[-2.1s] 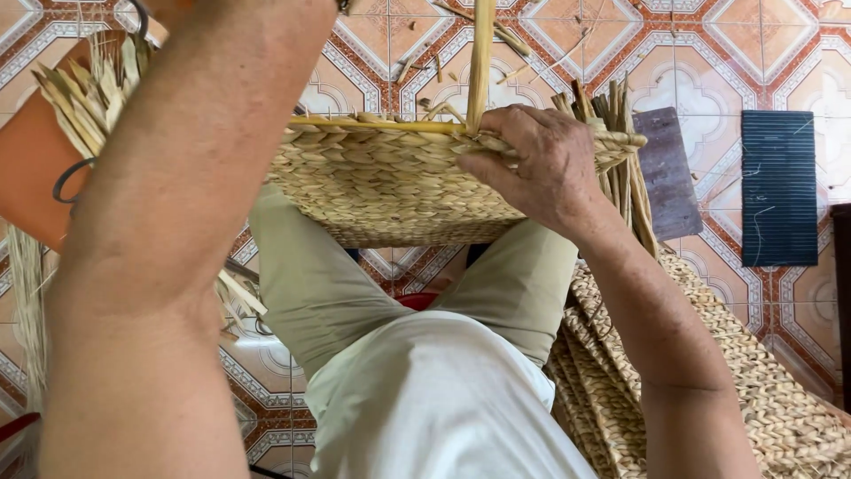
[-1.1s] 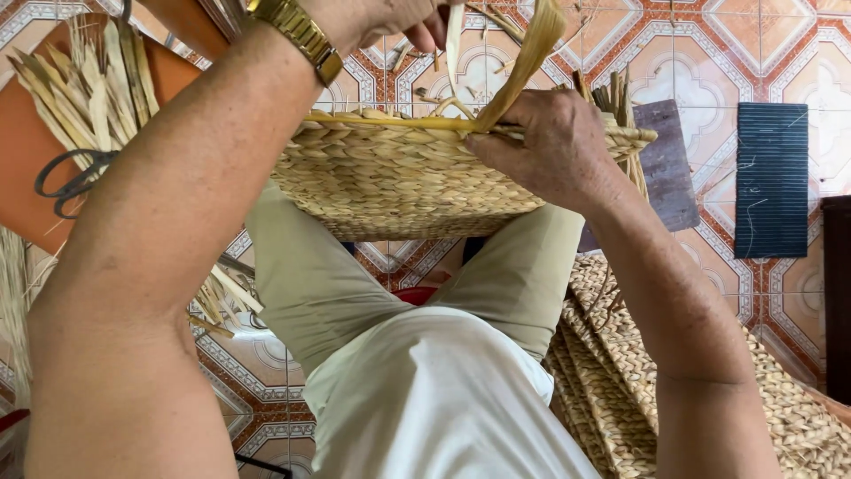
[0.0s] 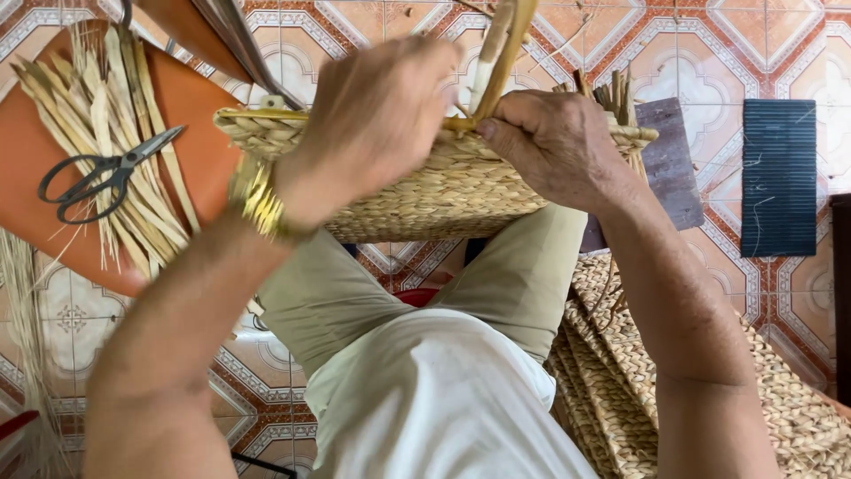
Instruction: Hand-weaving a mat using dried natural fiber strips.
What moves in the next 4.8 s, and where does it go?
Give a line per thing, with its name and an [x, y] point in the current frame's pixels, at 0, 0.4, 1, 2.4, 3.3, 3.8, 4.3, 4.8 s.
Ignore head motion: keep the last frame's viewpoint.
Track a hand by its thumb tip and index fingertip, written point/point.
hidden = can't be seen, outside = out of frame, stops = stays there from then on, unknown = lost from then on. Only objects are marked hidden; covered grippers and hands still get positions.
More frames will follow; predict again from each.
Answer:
woven fiber mat panel: [425, 173] [424, 152] [435, 158] [428, 165] [431, 161] stops
long dried fiber strip: [512, 33] [504, 49] [409, 291] [437, 31] [510, 24] [476, 45] [503, 53] [501, 45]
left hand: [462, 99]/[451, 68] [448, 243]/[448, 244] [470, 221]/[480, 196] outside outside outside/[461, 16] outside outside/[474, 3]
right hand: [485, 124]/[498, 135] [487, 120]/[498, 125] [499, 145]/[506, 115] [468, 130]/[486, 119] [480, 118]/[484, 98] [474, 136]/[480, 71] [475, 131]/[484, 64] [477, 135]/[474, 51]

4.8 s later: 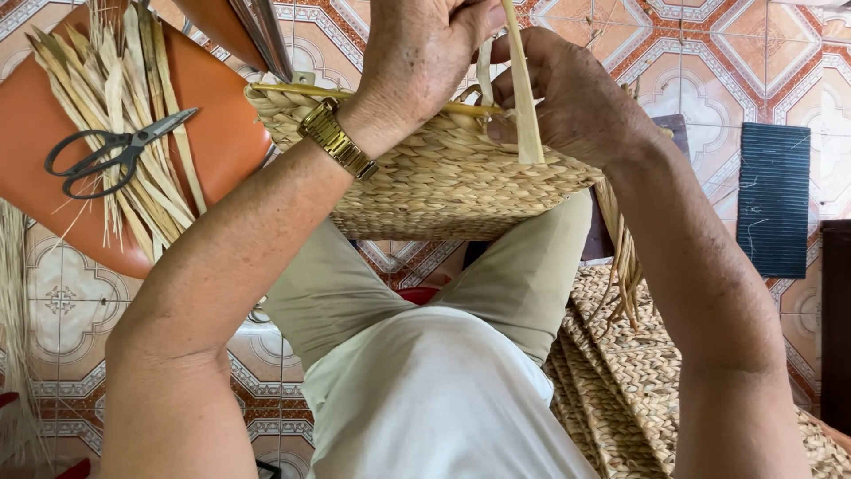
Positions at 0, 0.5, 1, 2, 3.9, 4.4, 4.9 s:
long dried fiber strip: [516, 53] [500, 36] [506, 40] [475, 205] hidden hidden [592, 41]
left hand: [506, 1]/[492, 12] [480, 113]/[464, 97] [486, 139]/[484, 129] [476, 198]/[483, 203] unknown
right hand: [488, 140]/[488, 59] [483, 145]/[470, 77] [499, 143]/[489, 67] [506, 128]/[510, 113] [473, 125]/[481, 114] [507, 125]/[520, 56] [499, 80]/[499, 84]

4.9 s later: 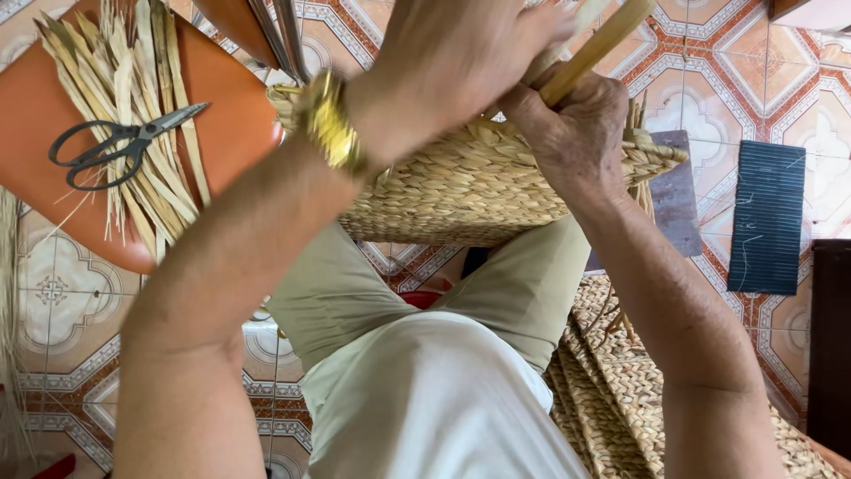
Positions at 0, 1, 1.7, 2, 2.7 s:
long dried fiber strip: [598, 47] [568, 36] [563, 34] [560, 34] [426, 200]
left hand: [566, 42]/[580, 30] [470, 163]/[470, 134] [468, 144]/[464, 133] [479, 143]/[474, 136] [368, 277]/[367, 286]
right hand: [504, 83]/[504, 87] [489, 84]/[495, 98] [489, 83]/[495, 98] [487, 92]/[492, 96] [501, 127]/[503, 126]

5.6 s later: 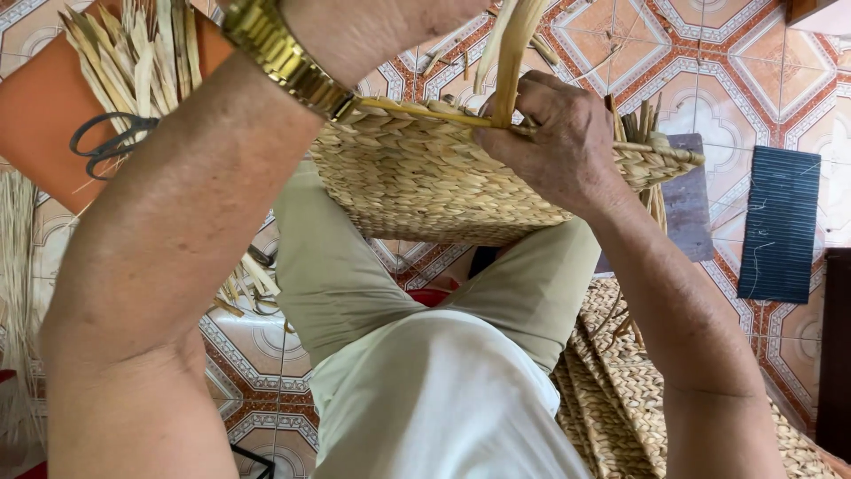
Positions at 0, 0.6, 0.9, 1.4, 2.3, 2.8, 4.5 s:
long dried fiber strip: hidden hidden [518, 75] [542, 66] [432, 175] [460, 263] [509, 39]
right hand: [482, 135]/[494, 121] [488, 121]/[504, 112] [486, 131]/[507, 110] [506, 125]/[510, 122] [507, 124]/[511, 106] [485, 128]/[479, 109] [463, 122]/[478, 117]

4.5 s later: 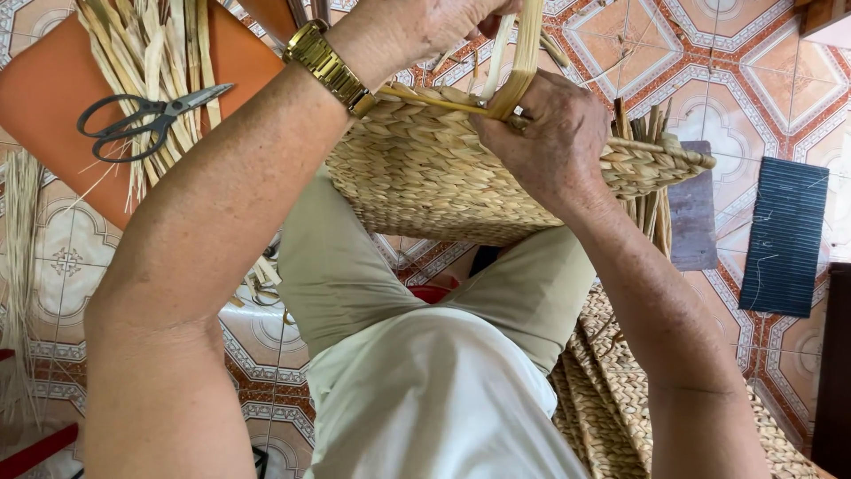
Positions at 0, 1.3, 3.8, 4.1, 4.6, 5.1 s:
long dried fiber strip: [527, 33] [544, 61] [539, 37] [535, 39] [535, 41] [511, 44]
left hand: outside/[509, 16] [434, 105]/[465, 87] outside [526, 2]/[523, 8] [527, 14]/[509, 28] [480, 77]/[478, 71]
right hand: [478, 115]/[492, 110] [500, 116]/[493, 106] [479, 112]/[490, 111] [481, 116]/[494, 109] [481, 111]/[495, 113] [493, 110]/[500, 118]

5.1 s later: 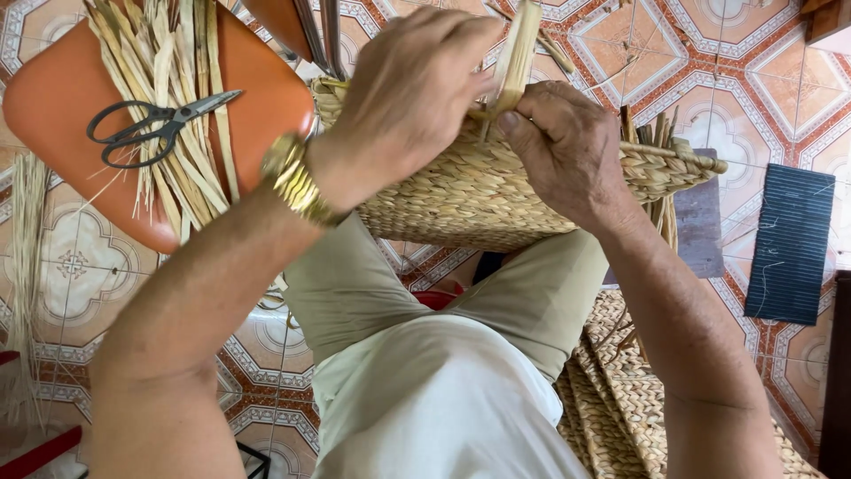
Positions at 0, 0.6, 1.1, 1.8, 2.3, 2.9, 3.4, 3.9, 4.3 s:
long dried fiber strip: [519, 51] [493, 70] [440, 200] [488, 118] [523, 57] [506, 61] [492, 76] [418, 158] [425, 178]
left hand: [487, 83]/[485, 78] [486, 154]/[486, 160] [377, 288]/[372, 284] unknown
right hand: [501, 116]/[507, 123] [501, 107]/[513, 116] [505, 134]/[512, 129] [480, 129]/[496, 131] [475, 118]/[486, 118] [473, 119]/[484, 119] [492, 106]/[505, 139] [487, 114]/[497, 101] [477, 129]/[481, 124]

